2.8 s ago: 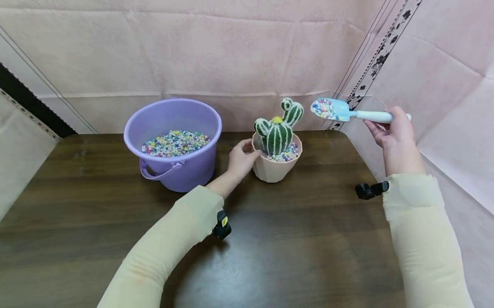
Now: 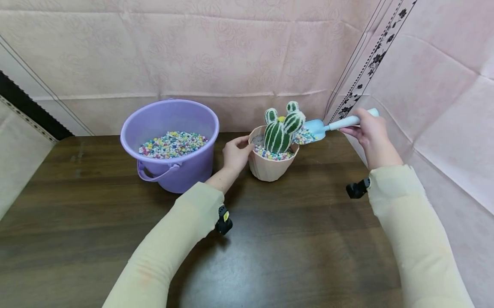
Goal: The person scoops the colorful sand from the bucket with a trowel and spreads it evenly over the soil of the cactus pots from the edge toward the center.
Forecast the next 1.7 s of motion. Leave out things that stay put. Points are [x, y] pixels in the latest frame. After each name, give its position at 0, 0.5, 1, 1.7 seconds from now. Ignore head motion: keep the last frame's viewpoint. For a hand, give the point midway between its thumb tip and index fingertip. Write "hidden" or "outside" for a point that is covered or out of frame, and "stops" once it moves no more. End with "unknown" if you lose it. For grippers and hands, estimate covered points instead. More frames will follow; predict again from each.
light blue trowel: [330, 127] [326, 123] [320, 116] [330, 110]
right hand: [353, 114] [348, 107] [337, 100] [349, 93]

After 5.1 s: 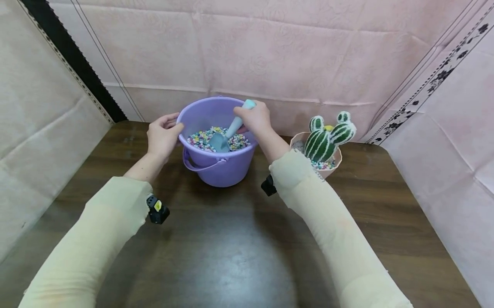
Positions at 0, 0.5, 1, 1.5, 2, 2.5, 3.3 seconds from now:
light blue trowel: [229, 133] [226, 128] [224, 124] [227, 121] [232, 117] [246, 106] [293, 84]
left hand: [179, 119] [179, 119] [179, 119] [179, 118] [179, 118] [179, 119] [177, 98]
right hand: [238, 112] [240, 108] [243, 105] [248, 103] [254, 101] [271, 93] [318, 77]

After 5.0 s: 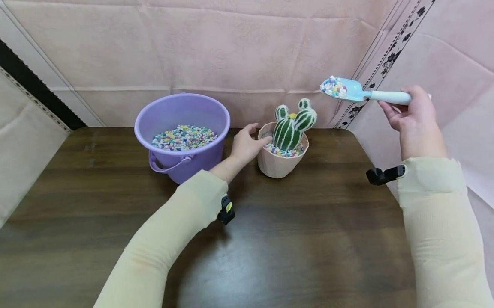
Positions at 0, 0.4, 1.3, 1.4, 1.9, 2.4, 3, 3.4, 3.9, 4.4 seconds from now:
light blue trowel: hidden [373, 103] [367, 115] [366, 117] [361, 121] [353, 126] [345, 129] [340, 126] [337, 123] [336, 119]

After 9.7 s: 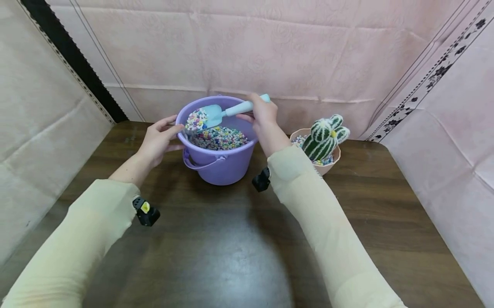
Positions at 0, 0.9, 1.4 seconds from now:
light blue trowel: [226, 112] [245, 97] [278, 77]
left hand: [180, 120] [179, 120] [182, 93]
right hand: [249, 97] [272, 86] [304, 69]

